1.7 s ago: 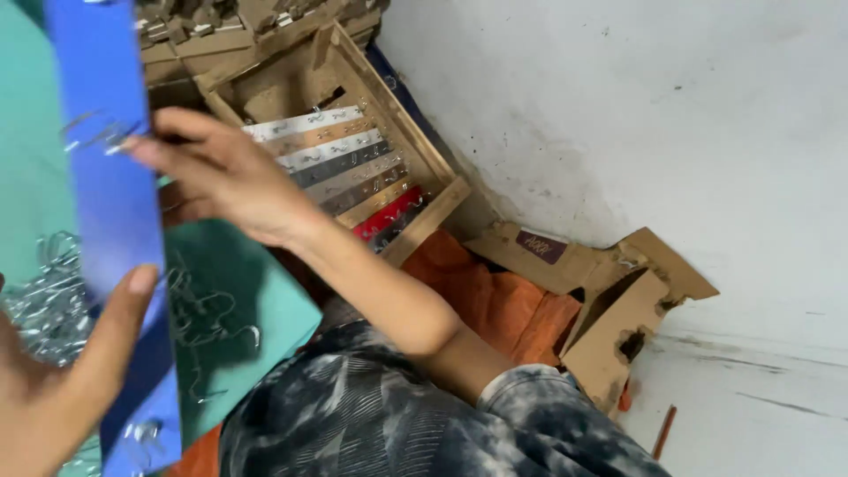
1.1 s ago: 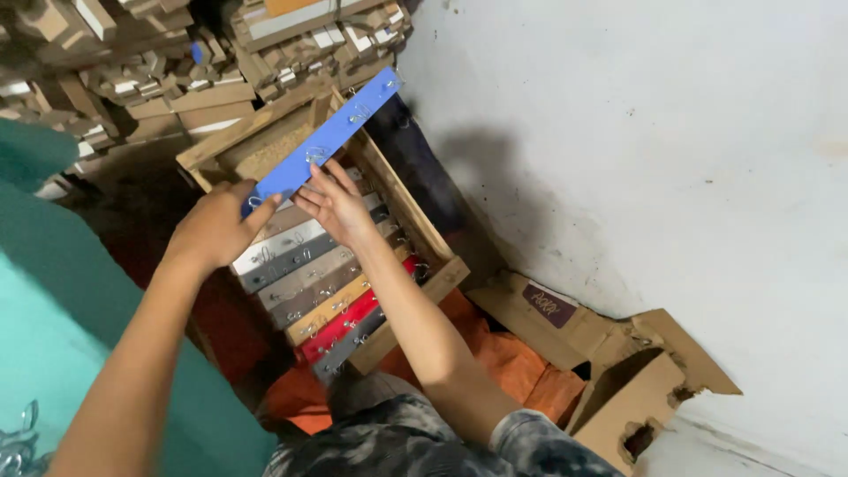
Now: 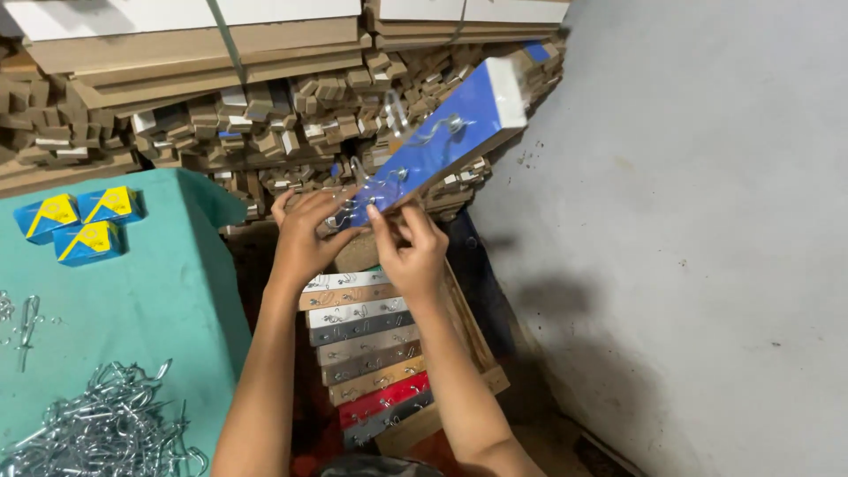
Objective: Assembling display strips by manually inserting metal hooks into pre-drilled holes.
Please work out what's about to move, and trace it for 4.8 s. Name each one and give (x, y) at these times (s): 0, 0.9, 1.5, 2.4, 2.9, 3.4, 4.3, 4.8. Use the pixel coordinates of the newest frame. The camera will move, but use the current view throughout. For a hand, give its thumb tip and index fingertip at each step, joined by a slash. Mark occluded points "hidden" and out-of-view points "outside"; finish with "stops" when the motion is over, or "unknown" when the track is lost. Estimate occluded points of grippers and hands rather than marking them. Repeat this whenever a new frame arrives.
blue strip with metal hooks: (411, 162) (393, 212) (336, 241) (342, 263) (347, 258) stops
left hand: (361, 231)/(354, 192) (339, 248)/(338, 219) (316, 260)/(313, 244) (329, 266)/(327, 266) (335, 256)/(329, 252) (344, 275)/(340, 269) (227, 306)/(249, 275) outside
right hand: (372, 211)/(387, 188) (390, 220)/(406, 202) (354, 282)/(351, 261) (346, 288)/(345, 274) (344, 294)/(346, 278) (350, 294)/(343, 276) (215, 271)/(200, 251) outside

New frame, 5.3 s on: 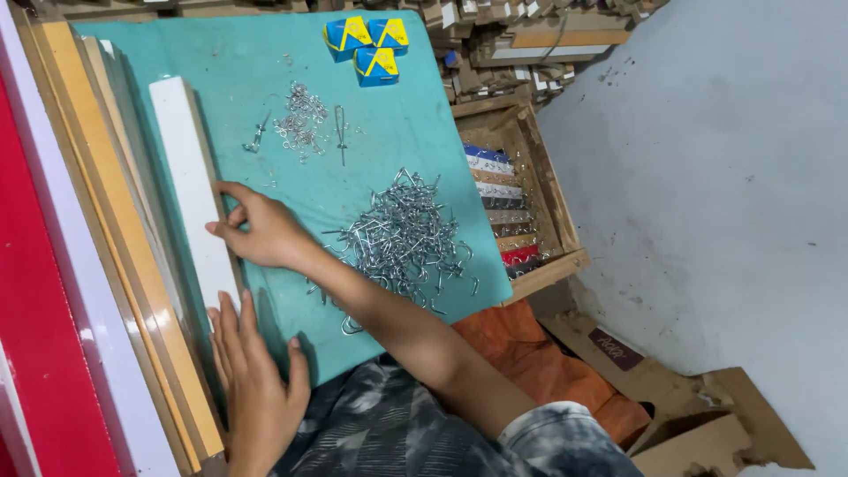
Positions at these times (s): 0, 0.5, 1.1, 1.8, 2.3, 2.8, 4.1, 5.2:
white strip with wood-coloured edges: (199, 205) (251, 190) (255, 157) (248, 163) (212, 178) (236, 174) (252, 188) (248, 183)
left hand: (291, 343)/(244, 294) (298, 320)/(261, 286) (291, 302)/(262, 267) (259, 293)/(205, 219) (285, 308)/(241, 263) (302, 308)/(261, 270) (292, 223)/(246, 173) (278, 233)/(245, 173)
right hand: (211, 227)/(213, 184) (268, 182)/(247, 152) (268, 150)/(232, 137) (250, 170)/(235, 164) (219, 217)/(234, 216) (307, 133)/(299, 122) (222, 65)/(227, 68) (224, 75)/(234, 76)

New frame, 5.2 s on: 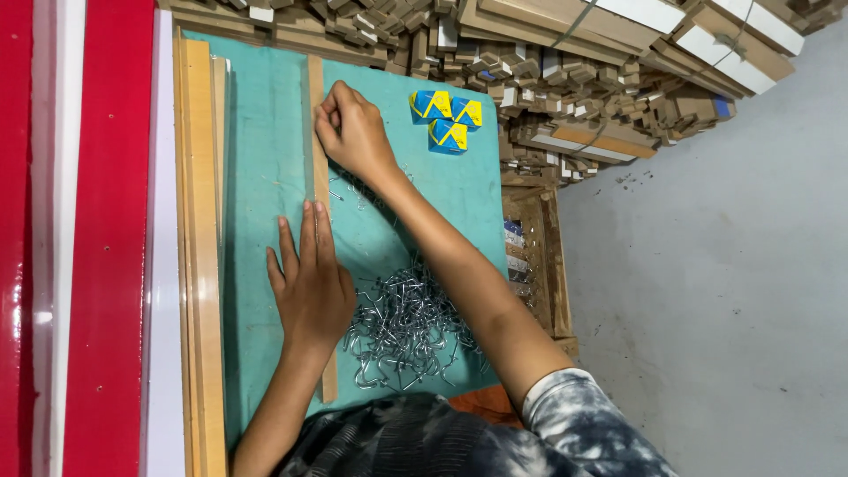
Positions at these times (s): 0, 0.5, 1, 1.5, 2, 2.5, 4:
right hand: (322, 111)/(330, 116) (321, 122)/(318, 92) (313, 108)/(325, 115) (321, 127)/(315, 94) (314, 107)/(330, 114) (322, 119)/(311, 98) (317, 116)/(313, 106)

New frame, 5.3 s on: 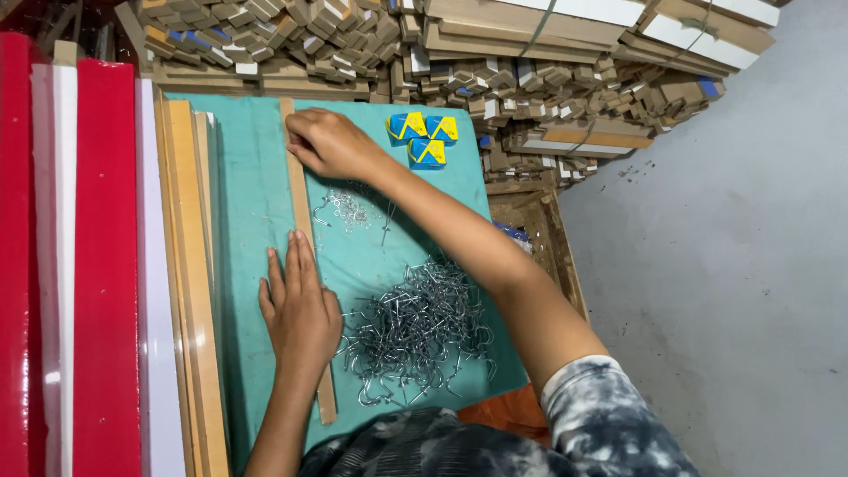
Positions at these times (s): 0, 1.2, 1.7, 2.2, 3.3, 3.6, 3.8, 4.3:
small metal screw eye: hidden hidden hidden hidden hidden (338, 332) (323, 350) (324, 350)
left hand: (318, 291)/(301, 234) (319, 292)/(301, 235) (321, 292)/(304, 234) (322, 289)/(302, 232) (336, 371)/(296, 319) (363, 384)/(312, 315) (359, 385)/(313, 315) (342, 387)/(310, 315)
right hand: (290, 147)/(293, 143) (298, 146)/(293, 140) (292, 144)/(305, 144) (293, 142)/(305, 148) (389, 198)/(388, 194) (346, 324)/(340, 314) (327, 349)/(324, 341) (325, 350)/(325, 345)

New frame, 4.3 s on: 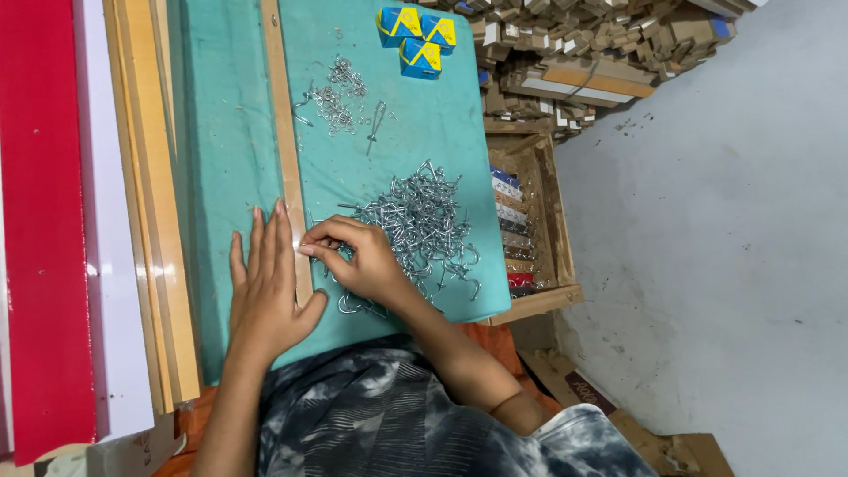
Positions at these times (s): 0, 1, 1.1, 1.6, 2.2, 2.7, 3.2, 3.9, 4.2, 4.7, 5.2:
right hand: (301, 249)/(301, 243) (304, 273)/(304, 242) (303, 267)/(295, 235) (296, 254)/(302, 256) (302, 255)/(296, 247) (296, 248)/(306, 259) (301, 253)/(295, 248) (302, 254)/(287, 237) (301, 260)/(298, 249) (296, 249)/(311, 258) (297, 253)/(301, 245)

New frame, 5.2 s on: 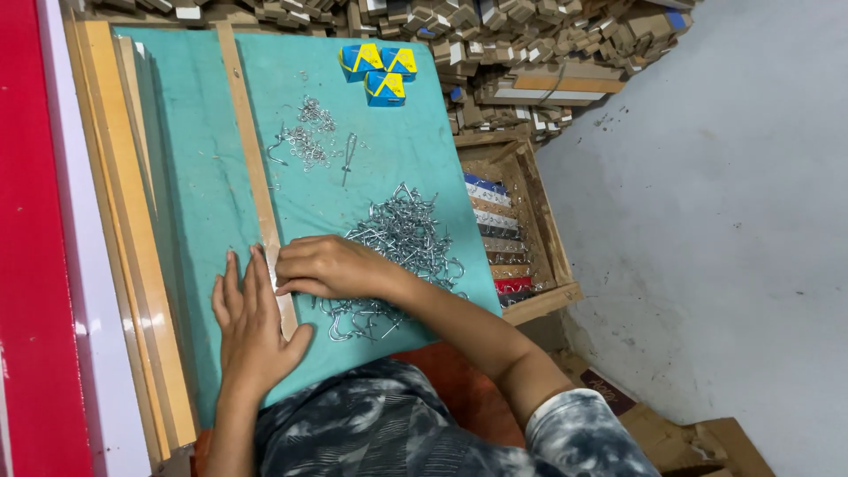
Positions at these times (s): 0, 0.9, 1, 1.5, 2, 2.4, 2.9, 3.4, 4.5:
small metal screw eye: (277, 290) hidden hidden hidden hidden hidden hidden hidden (250, 293)
left hand: (307, 323)/(259, 253) (309, 330)/(259, 255) (308, 324)/(260, 256) (305, 324)/(257, 254) (299, 313)/(253, 253) (307, 322)/(257, 250) (295, 314)/(255, 253) (303, 322)/(259, 254) (279, 319)/(251, 281)
right hand: (279, 293)/(284, 284) (278, 289)/(279, 292) (275, 292)/(282, 288) (282, 295)/(272, 286) (275, 288)/(288, 291) (288, 287)/(277, 285) (278, 293)/(285, 288) (277, 290)/(279, 285) (280, 190)/(270, 173)

